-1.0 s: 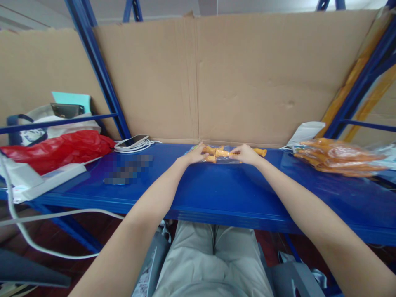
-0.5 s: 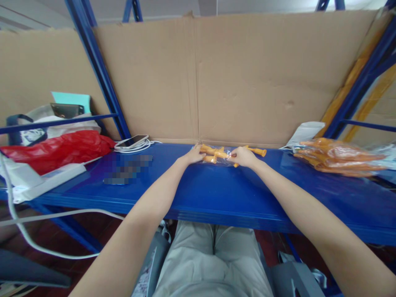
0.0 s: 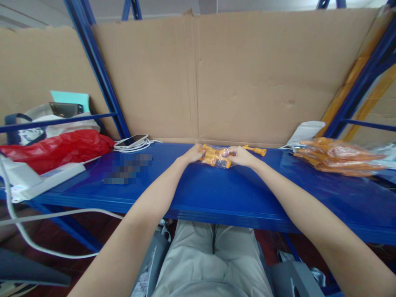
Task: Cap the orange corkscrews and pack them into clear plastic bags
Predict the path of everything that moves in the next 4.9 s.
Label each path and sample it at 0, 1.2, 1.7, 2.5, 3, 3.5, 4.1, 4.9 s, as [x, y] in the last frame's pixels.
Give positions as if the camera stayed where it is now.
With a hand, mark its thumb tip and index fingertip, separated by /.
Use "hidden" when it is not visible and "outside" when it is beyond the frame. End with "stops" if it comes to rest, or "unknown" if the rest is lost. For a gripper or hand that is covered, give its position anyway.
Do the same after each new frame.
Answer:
left hand: [204, 151]/[205, 147] [207, 154]/[214, 153] stops
right hand: [227, 158]/[222, 159] [223, 162]/[225, 159] [228, 159]/[231, 157] [223, 153]/[230, 167] [224, 155]/[229, 170] [230, 157]/[235, 169] [227, 162]/[230, 165] [256, 152]/[254, 151]

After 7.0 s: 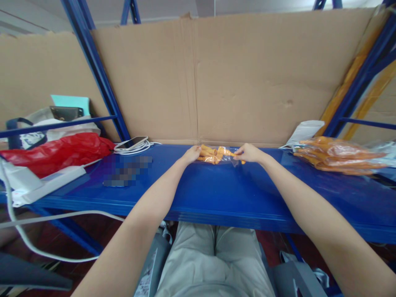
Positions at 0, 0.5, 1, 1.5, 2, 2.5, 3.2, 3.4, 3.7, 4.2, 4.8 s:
clear plastic bag of orange corkscrews: [216, 155] [216, 155] [214, 155] [214, 155] [213, 156] [214, 156] [214, 174] [214, 174] [216, 171] [220, 168] [219, 170]
left hand: [201, 147]/[202, 149] [203, 148]/[204, 149] [203, 147]/[203, 145] [203, 150]/[201, 146] [201, 150]/[201, 145] [207, 152]/[207, 153] [200, 146]/[199, 152] [201, 149]/[198, 149] [200, 149]/[195, 146] [206, 156]/[205, 155] [205, 159]/[205, 154]
right hand: [235, 158]/[233, 159] [229, 156]/[227, 158] [224, 157]/[224, 151] [223, 157]/[226, 156] [223, 158]/[225, 158] [226, 155]/[225, 159] [230, 149]/[233, 155] [225, 152]/[227, 158] [230, 155]/[230, 153] [232, 151]/[232, 150] [230, 155]/[230, 152]

